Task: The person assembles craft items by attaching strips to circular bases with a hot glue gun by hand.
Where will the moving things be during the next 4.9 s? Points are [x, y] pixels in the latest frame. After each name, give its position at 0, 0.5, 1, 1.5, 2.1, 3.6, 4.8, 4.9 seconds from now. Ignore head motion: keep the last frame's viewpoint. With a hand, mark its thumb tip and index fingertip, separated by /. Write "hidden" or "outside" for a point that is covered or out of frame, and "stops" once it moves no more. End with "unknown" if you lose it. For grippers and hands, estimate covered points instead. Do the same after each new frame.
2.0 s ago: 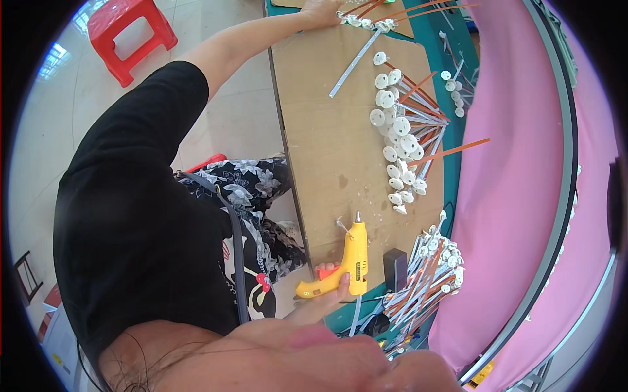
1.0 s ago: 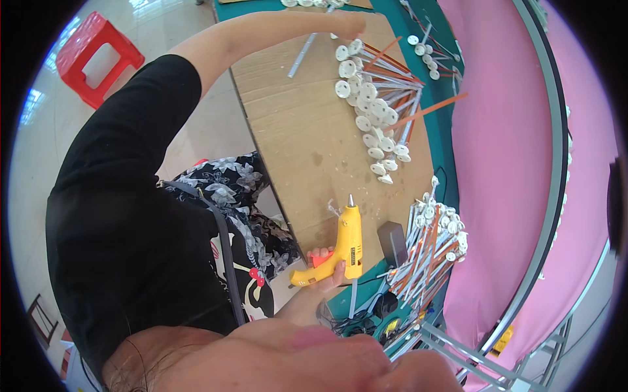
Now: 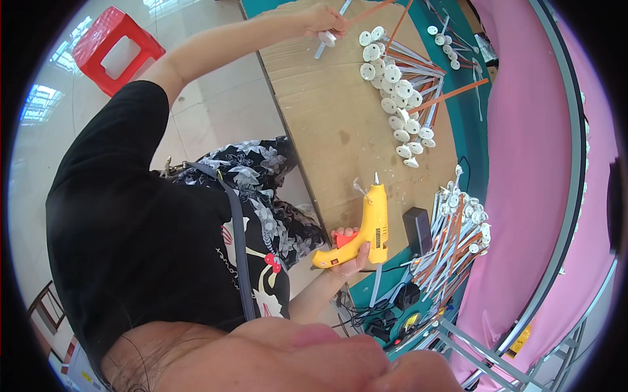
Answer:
yellow hot glue gun: [374, 225] [371, 224] [369, 220] [366, 205] [366, 200] [370, 198] [373, 208] [371, 209]
orange-backed strip on white round base: [359, 18] [394, 66] [428, 121] [417, 108] [426, 119] [423, 113] [421, 111] [424, 121]
left hand: [340, 30]/[339, 30] [368, 93]/[369, 89] [375, 140]/[384, 129] [378, 135]/[377, 133] [378, 141]/[379, 137] [374, 138]/[374, 134] [375, 141]/[371, 136] [376, 142]/[378, 139]
right hand: [371, 244]/[357, 230] [367, 242]/[355, 229] [357, 232]/[357, 224] [349, 216]/[358, 209] [347, 210]/[357, 206] [353, 208]/[362, 202] [359, 220]/[362, 213] [358, 221]/[362, 214]

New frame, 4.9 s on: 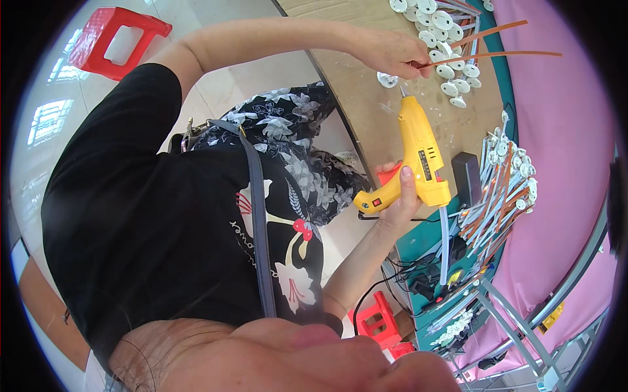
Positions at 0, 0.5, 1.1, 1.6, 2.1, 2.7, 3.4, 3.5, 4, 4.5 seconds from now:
yellow hot glue gun: [420, 153] [418, 150] [417, 142] [416, 140] [417, 140] [420, 142] [424, 143] [424, 146] [425, 156] [425, 159]
orange-backed strip on white round base: [471, 57] [471, 50] [471, 53] [472, 55] [472, 54] [472, 53] [474, 60] [476, 57] outside hidden
left hand: [421, 77]/[422, 75] [420, 70]/[426, 71] [418, 73]/[425, 73] [418, 75]/[424, 74] [417, 74]/[424, 73] [417, 75]/[423, 73] [416, 77]/[424, 76] [416, 74]/[425, 73] [393, 20]/[402, 18] outside
right hand: [406, 167]/[410, 158] [403, 162]/[408, 155] [401, 154]/[408, 150] [401, 152]/[408, 147] [400, 152]/[409, 148] [404, 152]/[413, 148] [414, 155]/[413, 154] [415, 158]/[412, 157] [424, 177]/[408, 166] [425, 181]/[408, 168]

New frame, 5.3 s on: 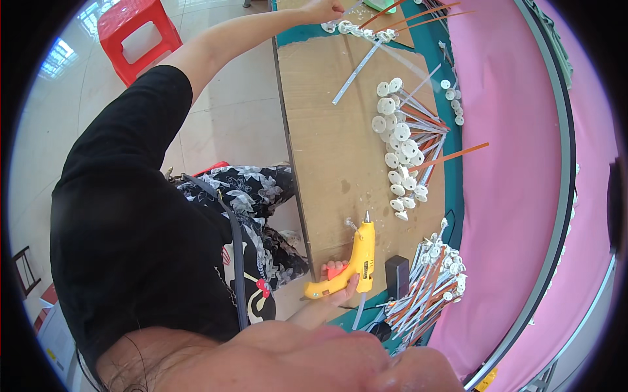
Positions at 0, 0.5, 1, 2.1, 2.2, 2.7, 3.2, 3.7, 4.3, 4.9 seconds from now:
yellow hot glue gun: [362, 259] [361, 260] [361, 259] [363, 260] [363, 262] [363, 263] [362, 261] [366, 271] [354, 262] [356, 259]
orange-backed strip on white round base: [353, 7] [343, 13] [338, 17] hidden hidden hidden hidden hidden hidden hidden
orange-backed strip on white round base: [419, 86] [419, 86] [419, 86] [438, 93] [439, 95] [428, 86] [406, 84] [434, 178] [427, 197] [427, 208]
left hand: [338, 15]/[333, 17] [337, 23]/[330, 20] [320, 28]/[316, 25] [405, 101]/[402, 95] [406, 101]/[403, 95] [396, 90]/[390, 86] [389, 73]/[386, 72] [382, 186]/[385, 182] [375, 203]/[383, 199] [376, 210]/[380, 205]
right hand: [360, 276]/[346, 264] [359, 275]/[345, 264] [359, 278]/[345, 263] [358, 281]/[347, 264] [358, 282]/[347, 264] [358, 282]/[347, 264] [358, 280]/[347, 262] [354, 285]/[349, 269] [337, 270]/[344, 262] [340, 265]/[351, 259]

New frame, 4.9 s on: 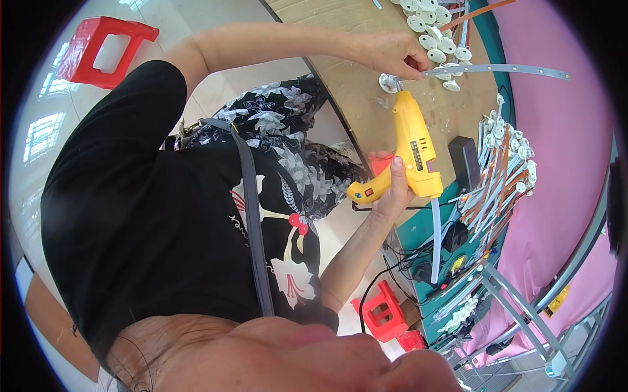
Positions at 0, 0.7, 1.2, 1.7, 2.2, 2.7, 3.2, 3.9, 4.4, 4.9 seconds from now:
yellow hot glue gun: [413, 145] [416, 145] [415, 141] [415, 145] [414, 144] [416, 146] [417, 150] [411, 142] [410, 133] [410, 132]
orange-backed strip on white round base: [479, 68] [479, 67] [480, 67] [481, 68] [478, 65] [478, 64] [476, 56] [471, 49] stops
left hand: [419, 81]/[422, 75] [419, 80]/[422, 74] [419, 80]/[422, 73] [420, 82]/[423, 75] [418, 78]/[421, 72] [416, 77]/[420, 71] [420, 81]/[420, 74] [419, 73]/[424, 69] [413, 68]/[419, 65] [412, 70]/[419, 67]
right hand: [396, 156]/[407, 147] [398, 157]/[404, 151] [396, 154]/[404, 150] [397, 155]/[408, 150] [398, 155]/[407, 150] [398, 157]/[407, 153] [400, 162]/[402, 154] [393, 154]/[398, 149] [390, 145]/[397, 141] [390, 145]/[401, 139]

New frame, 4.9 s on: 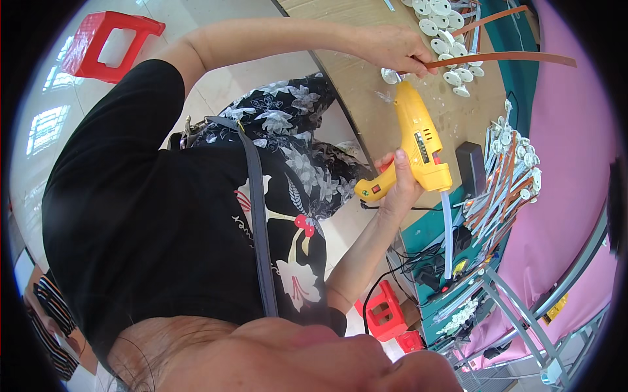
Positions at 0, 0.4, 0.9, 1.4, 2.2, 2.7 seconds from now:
yellow hot glue gun: [419, 137] [419, 138] [422, 138] [425, 137] [430, 159] [427, 151]
orange-backed strip on white round base: [482, 57] [481, 56] [479, 51] [478, 51] [459, 30] outside
left hand: [424, 74]/[430, 72] [424, 75]/[431, 72] [423, 73]/[428, 72] [423, 73]/[426, 71] [379, 76]/[410, 68] [377, 43]/[401, 30]
right hand: [399, 149]/[409, 143] [399, 150]/[410, 144] [403, 150]/[413, 146] [409, 150]/[417, 145] [422, 174]/[410, 168] [422, 169]/[407, 159]

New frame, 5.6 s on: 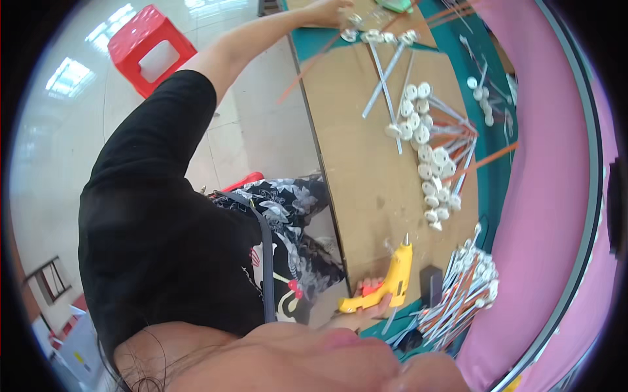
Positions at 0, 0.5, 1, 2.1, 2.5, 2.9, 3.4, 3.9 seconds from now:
orange-backed strip on white round base: [312, 65] [312, 65] [367, 88] hidden hidden hidden hidden hidden
orange-backed strip on white round base: [479, 165] [479, 165] [479, 165] [479, 165] [477, 162] [487, 169] [466, 193] [465, 205]
left hand: [340, 12]/[345, 2] [348, 53]/[361, 43] [368, 57]/[377, 47] [433, 127]/[435, 121] [465, 176]/[464, 163] [460, 180]/[460, 172] [421, 203]/[423, 198] [418, 208]/[420, 204]
right hand: [394, 290]/[382, 274] [453, 338]/[456, 335] [391, 296]/[384, 281] [393, 293]/[383, 276] [392, 291]/[382, 273] [390, 291]/[381, 273] [390, 285]/[382, 268] [387, 278]/[385, 268]

